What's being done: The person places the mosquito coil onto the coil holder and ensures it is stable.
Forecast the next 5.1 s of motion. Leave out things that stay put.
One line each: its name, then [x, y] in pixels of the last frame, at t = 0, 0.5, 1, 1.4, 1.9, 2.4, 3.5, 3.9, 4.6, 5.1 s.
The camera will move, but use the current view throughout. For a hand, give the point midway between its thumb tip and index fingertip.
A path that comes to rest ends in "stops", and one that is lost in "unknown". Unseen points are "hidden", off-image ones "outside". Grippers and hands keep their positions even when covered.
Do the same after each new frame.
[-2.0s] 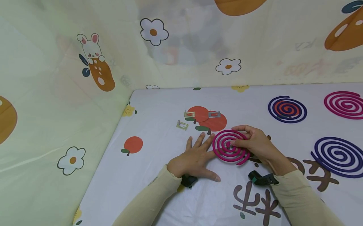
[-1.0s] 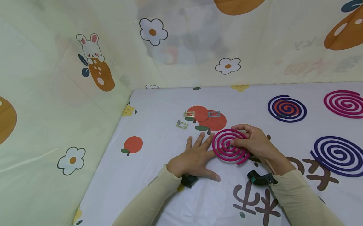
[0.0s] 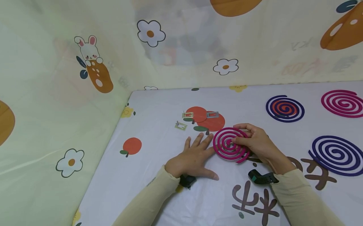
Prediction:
pink mosquito coil: [231, 144] [231, 145] [231, 145] [231, 144] [232, 143] [238, 135] [243, 115] [243, 112] stops
left hand: [224, 158] [221, 146] [227, 145] [227, 143] [229, 142] [235, 136] [240, 119] [239, 116] stops
right hand: [236, 133] [237, 132] [240, 141] [240, 144] [240, 144] [246, 137] [252, 117] [251, 115] stops

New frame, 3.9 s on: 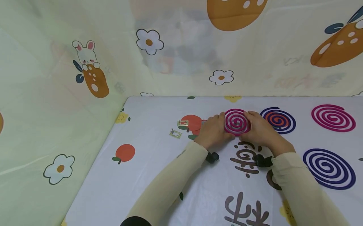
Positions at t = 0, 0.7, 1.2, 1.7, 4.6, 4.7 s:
dark blue mosquito coil: [278, 120] [278, 120] [278, 120] [278, 120] [274, 126] [274, 126]
blue-grey metal coil holder: [204, 122] [204, 122] [204, 122] hidden [221, 149] [222, 151]
left hand: [234, 126] [234, 126] [234, 124] [234, 118] [224, 147] [224, 149]
right hand: [245, 125] [246, 124] [245, 124] [249, 120] [285, 124] [285, 124]

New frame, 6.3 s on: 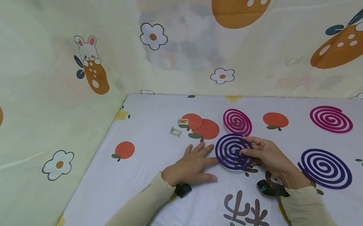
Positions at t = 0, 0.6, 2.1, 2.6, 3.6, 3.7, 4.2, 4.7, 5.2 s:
dark blue mosquito coil: [235, 151] [229, 154] [226, 159] stops
right hand: [245, 143] [240, 145] [234, 149] [234, 150] [235, 147] stops

